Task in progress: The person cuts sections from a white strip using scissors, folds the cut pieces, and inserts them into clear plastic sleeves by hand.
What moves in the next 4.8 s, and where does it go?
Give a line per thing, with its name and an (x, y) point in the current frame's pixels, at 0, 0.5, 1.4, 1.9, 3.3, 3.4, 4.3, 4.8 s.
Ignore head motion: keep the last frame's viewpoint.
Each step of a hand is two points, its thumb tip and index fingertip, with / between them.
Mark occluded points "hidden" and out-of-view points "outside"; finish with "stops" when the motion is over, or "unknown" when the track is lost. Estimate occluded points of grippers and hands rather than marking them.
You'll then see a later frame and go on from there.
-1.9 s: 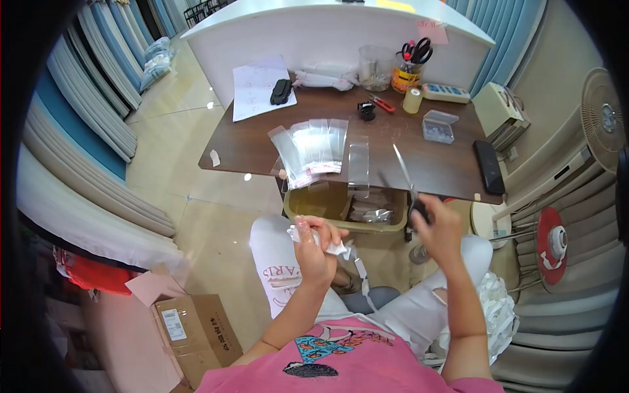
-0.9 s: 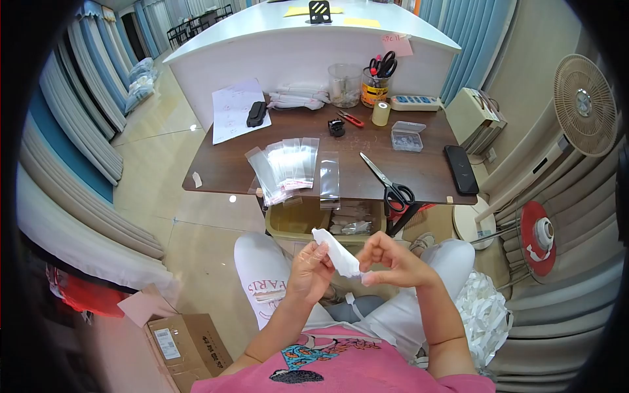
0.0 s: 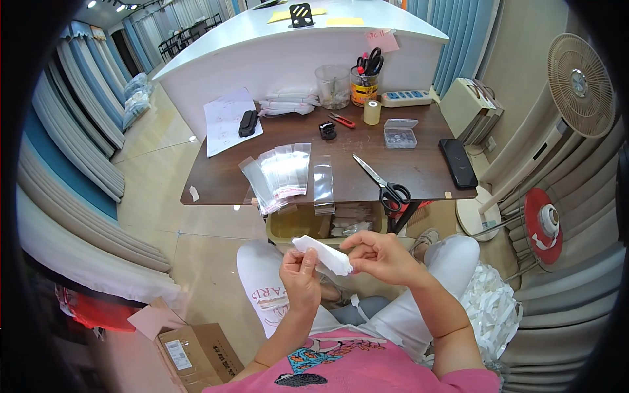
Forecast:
white label strip piece: (323, 255) (360, 231) (347, 239) (348, 256) (327, 246) (328, 247) hidden hidden
clear plastic sleeve: (323, 183) (323, 183) (339, 250) (310, 220) (323, 243) (324, 245) hidden hidden
white label strip piece: (355, 303) (355, 303) (355, 303) (355, 303) (355, 303) (355, 303) (373, 313) (386, 276)
left hand: (310, 252)/(307, 251) (327, 227)/(333, 218) (342, 264)/(347, 260) (330, 247)/(336, 242) (351, 262)/(357, 259) (353, 262)/(359, 260) (346, 298)/(340, 283) (367, 296)/(372, 280)
right hand: (352, 261)/(349, 255) (367, 229)/(363, 228) (350, 235)/(344, 237) (358, 265)/(359, 261) (360, 264)/(364, 251) (362, 264)/(366, 253) (372, 325)/(372, 315) (420, 284)/(404, 251)

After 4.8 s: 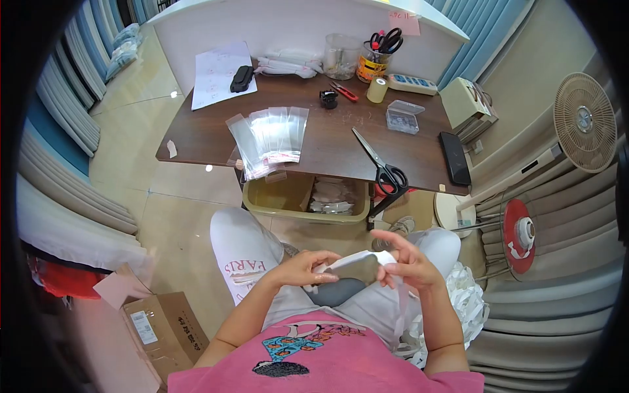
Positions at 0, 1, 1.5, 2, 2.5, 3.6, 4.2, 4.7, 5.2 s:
white label strip piece: (356, 257) (366, 246) (291, 243) (288, 237) (310, 244) (290, 245) (295, 245) (299, 243) (285, 242)
left hand: (334, 276)/(339, 260) (299, 260)/(302, 253) (263, 211)/(275, 196) (254, 191)/(268, 189) (280, 219)/(311, 218) (251, 205)/(276, 217) (265, 208)/(289, 219) (272, 211)/(299, 224) (240, 200)/(272, 215)
right hand: (390, 269)/(376, 235) (420, 237)/(412, 229) (386, 298)/(377, 292) (354, 295)/(342, 274) (346, 266)/(338, 266) (355, 293)/(343, 290) (353, 288)/(337, 279) (362, 303)/(351, 297) (347, 298)/(346, 292)

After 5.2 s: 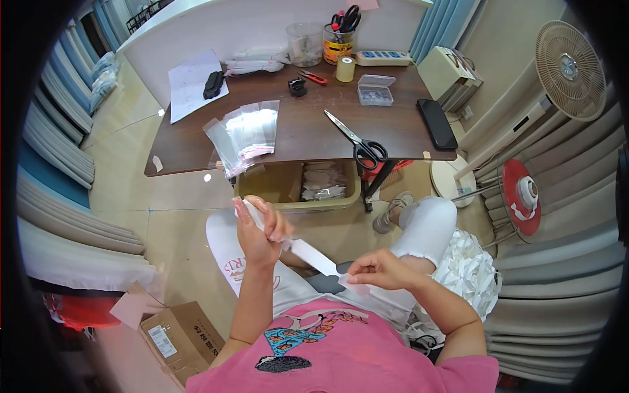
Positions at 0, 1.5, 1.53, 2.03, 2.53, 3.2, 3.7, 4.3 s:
white label strip piece: (280, 236) (148, 172) (147, 172) (160, 186) (175, 213) (166, 224) (183, 203) (225, 206)
tangled pile of white strip: (466, 277) (466, 277) (466, 277) (466, 277) (424, 289) (427, 281) (453, 248) (453, 248)
left hand: (232, 202)/(264, 211) (138, 155)/(146, 167) (139, 156)/(148, 167) (156, 174)/(167, 180) (171, 199)/(180, 209) (168, 211)/(174, 226) (186, 190)/(193, 202) (218, 191)/(228, 201)
right hand: (353, 282)/(351, 276) (545, 178)/(545, 169) (531, 183)/(533, 171) (375, 320)/(371, 322) (329, 296)/(338, 288) (310, 300)/(320, 294) (320, 278)/(321, 277) (386, 301)/(389, 303)

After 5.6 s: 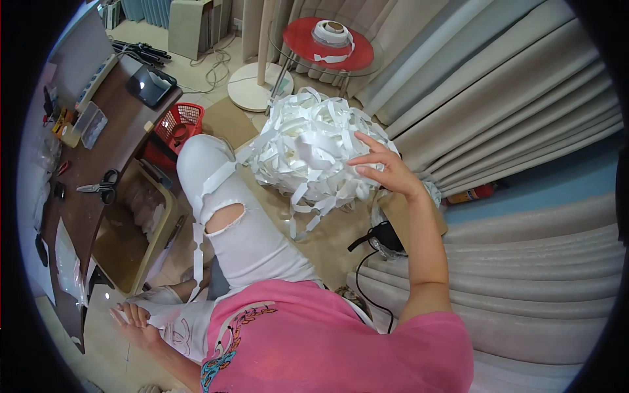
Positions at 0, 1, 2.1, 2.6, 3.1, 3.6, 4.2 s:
large black-handled scissors: (100, 188) (100, 188) (100, 188) (100, 188) (147, 207) (220, 305) (230, 303)
white label strip piece: (125, 317) (101, 337) (129, 343) (166, 285) (173, 285) (181, 290) (192, 289)
tangled pile of white strip: (319, 147) (334, 160) stops
white label strip piece: hidden hidden hidden hidden hidden (229, 236) (269, 205)
black bag with strap: (385, 237) (378, 249) (356, 277) hidden hidden hidden hidden
left hand: (111, 309)/(119, 306) (87, 327)/(96, 329) (115, 338)/(124, 335) (157, 279)/(163, 264) (155, 285)/(168, 276) (163, 305)/(163, 280) (175, 303)/(172, 275)
right hand: (361, 172)/(353, 165) (372, 253)/(371, 248) (356, 314)/(357, 314) (271, 152)/(270, 149) (214, 171)/(194, 163) (281, 270)/(256, 260) (277, 277)/(254, 269)

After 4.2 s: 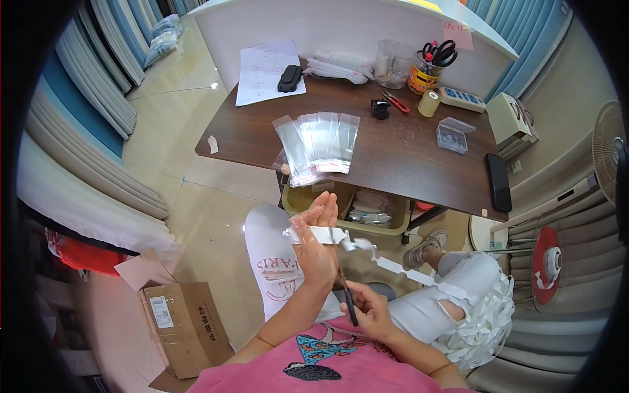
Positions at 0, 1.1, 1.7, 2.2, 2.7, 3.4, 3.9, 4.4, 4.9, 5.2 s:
large black-handled scissors: (346, 290) (422, 170) stops
white label strip piece: (314, 235) (345, 236) (330, 235) (335, 229) (376, 228) (360, 208) (362, 224) (361, 236) (345, 219) (341, 215)
clear plastic sleeve: hidden hidden hidden (327, 134) (334, 138) (361, 192) (321, 197) (322, 195) (333, 207) (335, 209)
left hand: (292, 219)/(320, 210) (328, 224)/(328, 230) (316, 220)/(329, 217) (323, 226)/(320, 231) (325, 148)/(321, 144) (353, 224)/(361, 220) (340, 215)/(345, 208) (340, 223)/(348, 215) (349, 231)/(355, 229) (355, 235)/(361, 232)
right hand: (346, 306)/(346, 283) (365, 255)/(364, 249) (357, 253)/(353, 252) (350, 231)/(350, 226) (380, 227)/(377, 229) (366, 205)/(360, 207) (368, 237)/(372, 234) (366, 232)/(360, 234) (368, 240)/(365, 235) (372, 237)/(368, 232)

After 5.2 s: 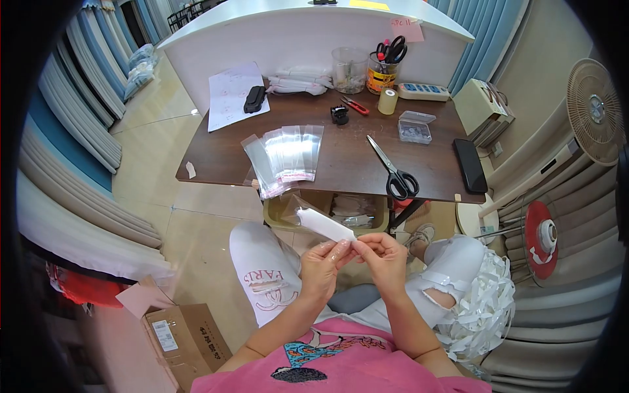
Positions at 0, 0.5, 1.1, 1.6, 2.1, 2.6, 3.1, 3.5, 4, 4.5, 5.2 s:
white label strip piece: (326, 226) (346, 236) hidden hidden hidden hidden hidden hidden hidden hidden hidden
clear plastic sleeve: (317, 221) (343, 235) hidden hidden hidden hidden hidden hidden hidden hidden hidden
white label strip piece: (440, 280) (440, 280) (412, 275) (389, 270) (398, 239) (316, 263) (334, 269) (315, 270) (308, 264) (289, 254) (316, 266)
left hand: (342, 243)/(348, 240) (362, 259)/(364, 254) (351, 273)/(349, 260) (385, 295)/(393, 256) (354, 265)/(358, 257) (285, 219)/(295, 213) (309, 253)/(335, 242) (267, 234)/(292, 236) (265, 228)/(292, 239) (247, 224)/(270, 227) (306, 253)/(327, 248)
right hand: (359, 244)/(356, 239) (369, 243)/(367, 242) (406, 302)/(409, 296) (398, 277)/(393, 273) (458, 239)/(456, 231) (375, 307)/(368, 298) (350, 271)/(350, 272) (377, 285)/(377, 284) (372, 282)/(370, 289) (341, 267)/(321, 264) (327, 263)/(315, 252)

